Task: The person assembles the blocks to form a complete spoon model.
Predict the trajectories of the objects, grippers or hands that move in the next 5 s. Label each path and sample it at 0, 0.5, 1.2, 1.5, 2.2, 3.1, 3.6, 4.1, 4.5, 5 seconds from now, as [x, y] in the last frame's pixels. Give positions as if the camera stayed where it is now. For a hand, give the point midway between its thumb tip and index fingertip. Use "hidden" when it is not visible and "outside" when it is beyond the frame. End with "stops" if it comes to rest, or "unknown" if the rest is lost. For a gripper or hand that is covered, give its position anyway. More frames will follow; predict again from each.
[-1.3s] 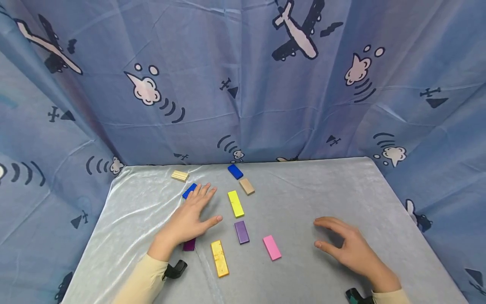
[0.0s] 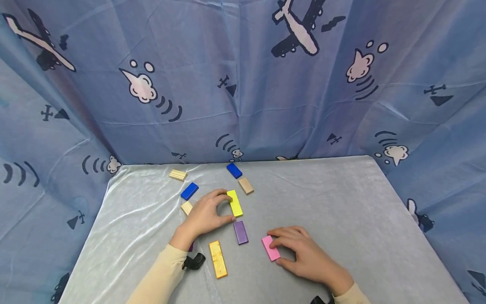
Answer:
yellow block: [235, 203] [234, 203] [235, 203] [235, 203] [235, 202] [235, 202] [241, 199] [249, 200] [248, 201] [264, 202]
pink block: [270, 247] [271, 247] [271, 246] [272, 244] [275, 231] stops
left hand: [243, 209] [243, 208] [243, 208] [243, 208] [243, 209] [243, 209] [248, 206] [255, 206] [255, 207] [270, 208]
right hand: [280, 254] [280, 254] [280, 252] [280, 250] [283, 237] stops

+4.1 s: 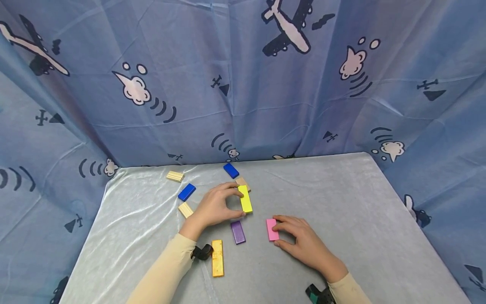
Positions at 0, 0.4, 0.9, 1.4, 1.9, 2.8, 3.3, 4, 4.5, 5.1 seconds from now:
yellow block: [245, 199] [245, 200] [260, 201] [269, 203] stops
long orange block: [218, 258] [218, 258] [224, 256] [228, 258] [222, 258] stops
left hand: [252, 206] [252, 207] [266, 207] [275, 208] [275, 211] [263, 209] [244, 223] [245, 232] stops

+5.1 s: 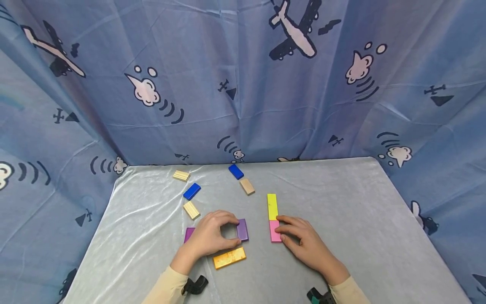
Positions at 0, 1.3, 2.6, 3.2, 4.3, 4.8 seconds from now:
violet block: [242, 230] [276, 255] stops
left hand: [249, 232] [281, 258] [284, 258] [279, 258] [241, 256] [224, 254]
right hand: [284, 233] [285, 233] [285, 233] [284, 235] [286, 255] [286, 254]

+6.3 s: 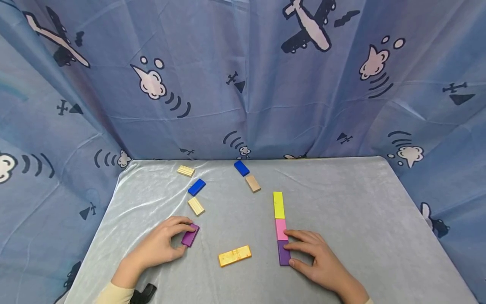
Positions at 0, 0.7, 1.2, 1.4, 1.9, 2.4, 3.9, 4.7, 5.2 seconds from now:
dark magenta block: [190, 235] [194, 238] [197, 238] [203, 233] [240, 201] [266, 188] [277, 188] stops
left hand: [199, 238] [200, 235] [200, 236] [206, 231] [242, 204] [268, 190] [280, 189] [264, 185] [258, 198]

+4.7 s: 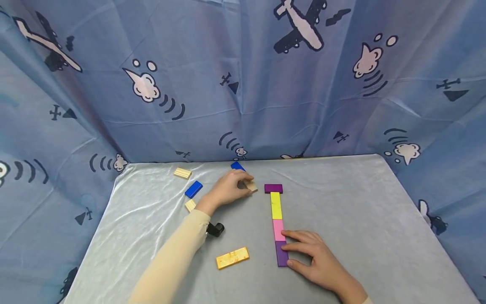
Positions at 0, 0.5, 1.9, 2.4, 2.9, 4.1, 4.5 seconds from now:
long orange block: [232, 258] [232, 258] [232, 258] [233, 258] [233, 258] [243, 234] [253, 212]
left hand: [260, 186] [255, 199] [236, 255] [236, 264] [234, 261] [244, 234] [254, 212]

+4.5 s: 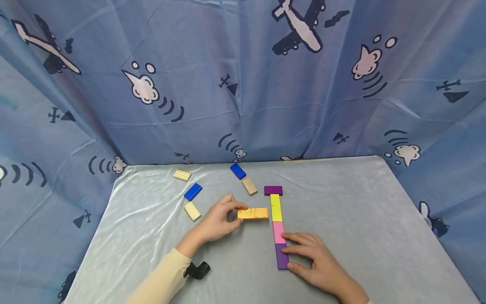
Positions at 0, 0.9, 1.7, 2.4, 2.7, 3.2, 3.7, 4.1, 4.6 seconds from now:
long orange block: [253, 214] [270, 182] stops
left hand: [254, 214] [272, 182] [274, 182] [273, 185] [273, 186] [272, 187] [266, 183] [259, 186] [258, 189]

